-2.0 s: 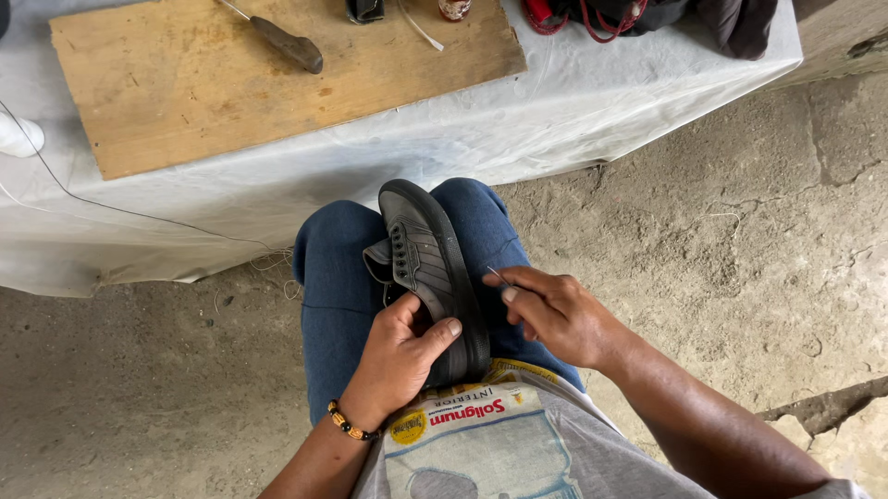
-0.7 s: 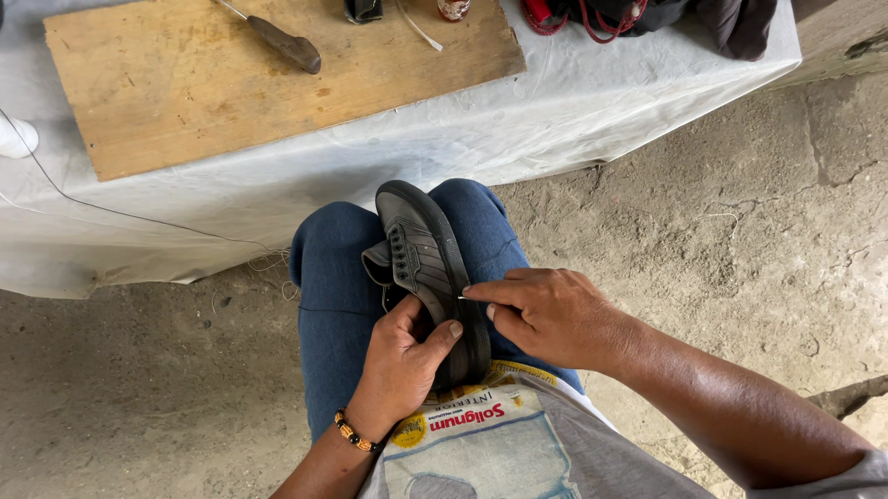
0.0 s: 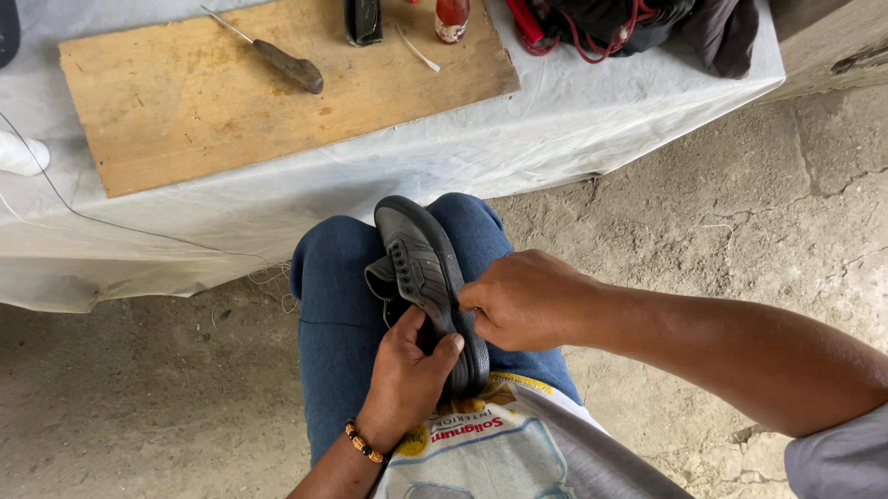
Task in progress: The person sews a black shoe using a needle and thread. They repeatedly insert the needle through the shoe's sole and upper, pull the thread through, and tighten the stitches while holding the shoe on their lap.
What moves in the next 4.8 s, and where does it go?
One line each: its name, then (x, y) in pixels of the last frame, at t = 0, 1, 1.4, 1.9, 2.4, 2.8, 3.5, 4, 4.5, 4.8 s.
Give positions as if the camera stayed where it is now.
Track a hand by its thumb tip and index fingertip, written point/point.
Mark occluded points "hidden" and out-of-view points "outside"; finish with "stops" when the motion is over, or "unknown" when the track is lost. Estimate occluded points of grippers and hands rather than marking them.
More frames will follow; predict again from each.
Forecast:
stitching awl with black and red handle: hidden hidden (475, 305) (474, 302) (485, 299) (493, 297) (524, 300) (478, 306) (481, 292) (482, 297)
black sewing thread: (337, 324) (337, 324) (337, 324) (390, 324) (336, 332) (336, 333) (482, 297) (356, 311) (473, 286) (474, 290)
left hand: (455, 338)/(444, 340) (449, 337)/(449, 324) (454, 333)/(447, 313) (379, 343)/(396, 342) (429, 326)/(445, 320) (433, 331)/(452, 322) (420, 328)/(426, 316) (336, 311)/(340, 297) (369, 319)/(364, 296) (394, 326)/(394, 303)
right hand: (480, 313)/(481, 316) (467, 324)/(476, 313) (474, 312)/(474, 307) (475, 310)/(483, 302) (466, 312)/(485, 302) (462, 312)/(507, 296) (499, 312)/(504, 320) (451, 338)/(467, 309) (488, 295)/(474, 284) (480, 306)/(464, 294)

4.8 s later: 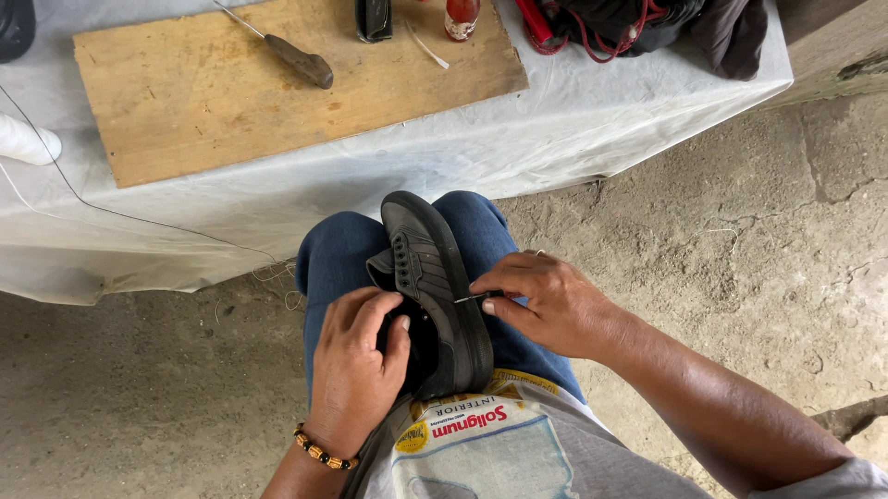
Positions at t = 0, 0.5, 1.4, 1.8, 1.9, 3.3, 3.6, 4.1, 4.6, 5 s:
stitching awl with black and red handle: (488, 294) (505, 295) (506, 288) (538, 270) (564, 281) (535, 268) (530, 278) (507, 277) (548, 307) (487, 306)
black sewing thread: (480, 287) (479, 292) (420, 237) (471, 286) (488, 276) (470, 284) (490, 282) (467, 283) (420, 325) (420, 321)
left hand: (400, 320)/(400, 298) (409, 321)/(411, 302) (452, 259)/(462, 251) (462, 297)/(459, 270) (478, 284)/(487, 279) (426, 232)/(427, 191) (390, 309)/(385, 305) (410, 324)/(401, 322) (415, 338)/(414, 331) (426, 332)/(424, 319)
right hand: (487, 302)/(471, 290) (497, 307)/(492, 301) (476, 302)/(466, 277) (491, 280)/(484, 275) (513, 294)/(505, 282) (502, 278)/(488, 278) (508, 279)/(500, 256) (484, 289)/(482, 306) (535, 283)/(520, 317) (446, 332)/(485, 311)

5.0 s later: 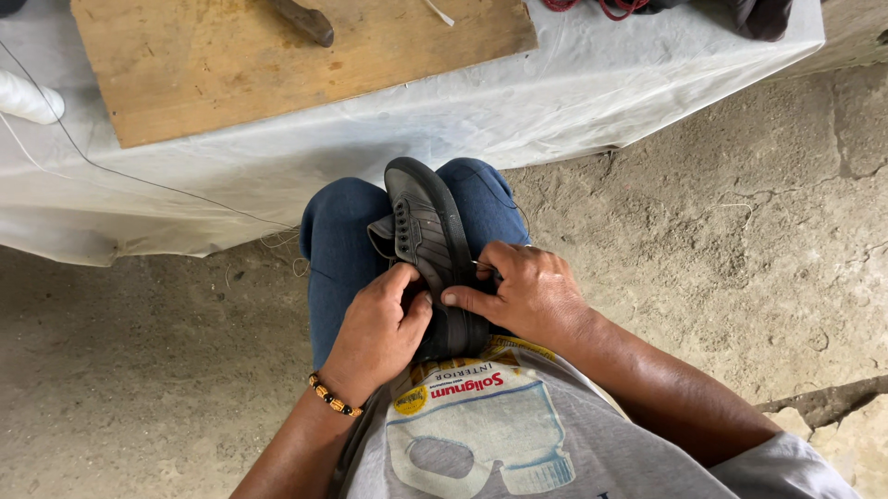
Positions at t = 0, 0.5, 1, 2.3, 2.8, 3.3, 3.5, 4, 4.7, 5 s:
black sewing thread: (420, 284) (414, 281) (407, 278) (501, 193) (501, 193) (501, 193) (501, 193) (501, 193) (421, 273) (424, 297)
left hand: (427, 295)/(425, 282) (405, 279)/(376, 288) (398, 271)/(370, 291) (454, 300)/(452, 295) (455, 302)/(453, 296) (451, 303)/(451, 291) (448, 300)/(449, 288) (449, 298)/(450, 285) (420, 274)/(416, 277) (417, 311)/(426, 312)
right hand: (446, 294)/(485, 275) (446, 291)/(483, 282) (451, 286)/(480, 284) (492, 286)/(470, 267) (494, 283)/(478, 274) (481, 282)/(469, 277) (480, 279)/(463, 270) (468, 286)/(459, 270) (481, 270)/(476, 263) (480, 278)/(481, 266)

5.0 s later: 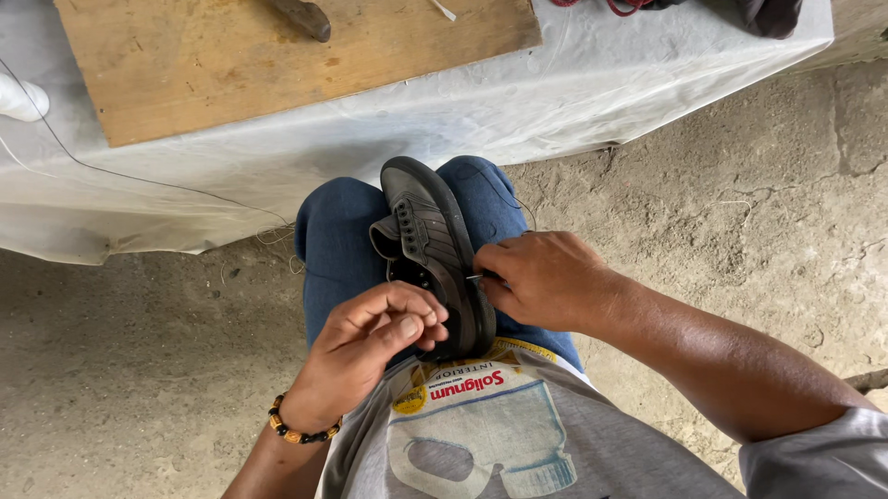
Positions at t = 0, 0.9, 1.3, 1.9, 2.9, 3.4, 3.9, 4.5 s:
stitching awl with black and red handle: (481, 276) (495, 273) (514, 272) (529, 264) (489, 266) (495, 273) (514, 278) (548, 289)
black sewing thread: (427, 308) (432, 292) (486, 275) (496, 271) (481, 264) (484, 270) (483, 278) (489, 272)
left hand: (420, 322)/(429, 323) (439, 299)/(456, 292) (444, 292)/(461, 289) (434, 291)/(435, 280) (399, 297)/(397, 278) (423, 301)/(424, 286) (423, 295)/(419, 281) (475, 257)/(485, 255)
right hand: (483, 284)/(484, 271) (469, 281)/(500, 273) (473, 283)/(527, 273) (530, 261)/(519, 279) (492, 267)/(484, 258) (499, 273)/(492, 265) (506, 284)/(493, 287) (533, 311)/(503, 281)

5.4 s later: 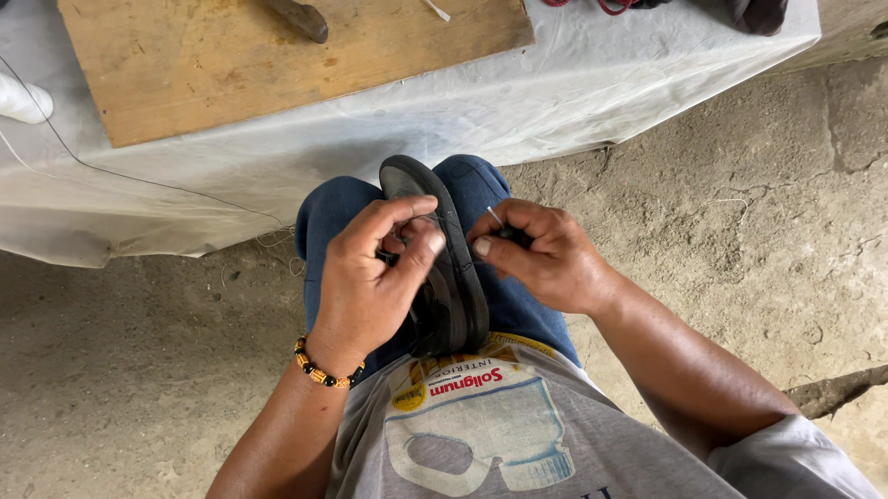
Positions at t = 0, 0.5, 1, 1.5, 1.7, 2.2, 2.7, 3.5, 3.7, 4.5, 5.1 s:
stitching awl with black and red handle: (509, 233) (536, 213) (551, 217) (667, 187) (667, 201) (508, 239) (558, 192) (529, 267) (536, 261) (485, 272) (485, 273)
black sewing thread: (451, 238) (451, 221) (391, 196) (515, 238) (522, 234) (407, 211) (486, 201) (454, 274) (429, 301) (416, 284) (402, 283)
left hand: (438, 233)/(436, 202) (467, 234)/(473, 222) (412, 200)/(411, 194) (440, 218)/(445, 208) (494, 269)/(493, 235) (464, 209)/(474, 190) (402, 219)/(401, 206) (417, 304)/(402, 321) (409, 314)/(401, 339) (406, 285)/(377, 282) (390, 279)/(358, 296)
right hand: (480, 249)/(474, 246) (495, 225)/(484, 187) (519, 236)/(506, 223) (618, 205)/(635, 176) (606, 220)/(615, 187) (485, 261)/(464, 232) (518, 200)/(520, 193) (508, 268)/(499, 293) (507, 271)/(499, 286) (448, 298)/(486, 281) (453, 295)/(484, 284)

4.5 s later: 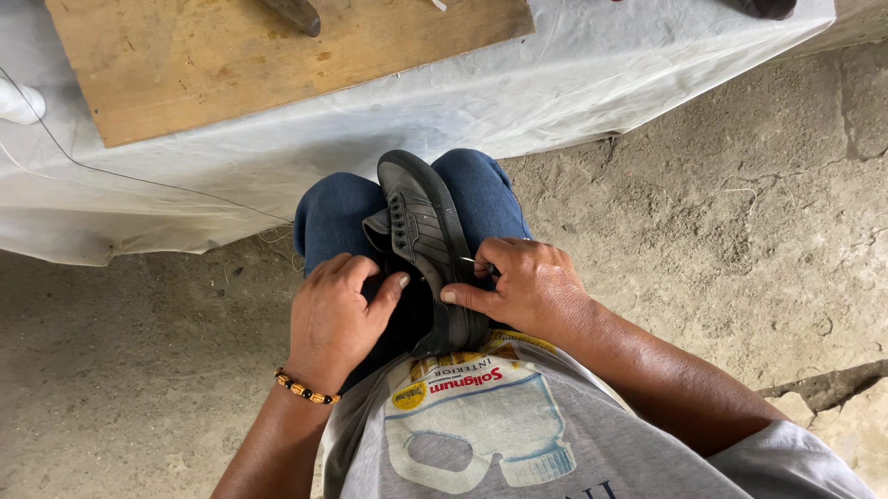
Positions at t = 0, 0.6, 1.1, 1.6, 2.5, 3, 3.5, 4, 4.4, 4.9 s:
stitching awl with black and red handle: (483, 266) (484, 267) (561, 220) (489, 283) hidden hidden (489, 273) (476, 272) (494, 268) (505, 253)
black sewing thread: (413, 279) (400, 278) (384, 264) (501, 241) hidden hidden (424, 279) (327, 277) (334, 276) (476, 267)
left hand: (403, 280)/(375, 277) (387, 273)/(356, 291) (391, 277)/(369, 262) (457, 299)/(453, 293) (459, 302)/(458, 291) (450, 306)/(450, 290) (423, 282)/(418, 280) (413, 296)/(427, 284) (429, 300)/(450, 284) (428, 287)/(426, 297)
right hand: (446, 293)/(484, 275) (451, 289)/(483, 278) (541, 226)/(542, 212) (493, 291)/(473, 269) (486, 283)/(468, 279) (476, 287)/(466, 278) (480, 277)/(477, 274) (482, 268)/(467, 257) (474, 269)/(490, 262) (509, 254)/(500, 272)

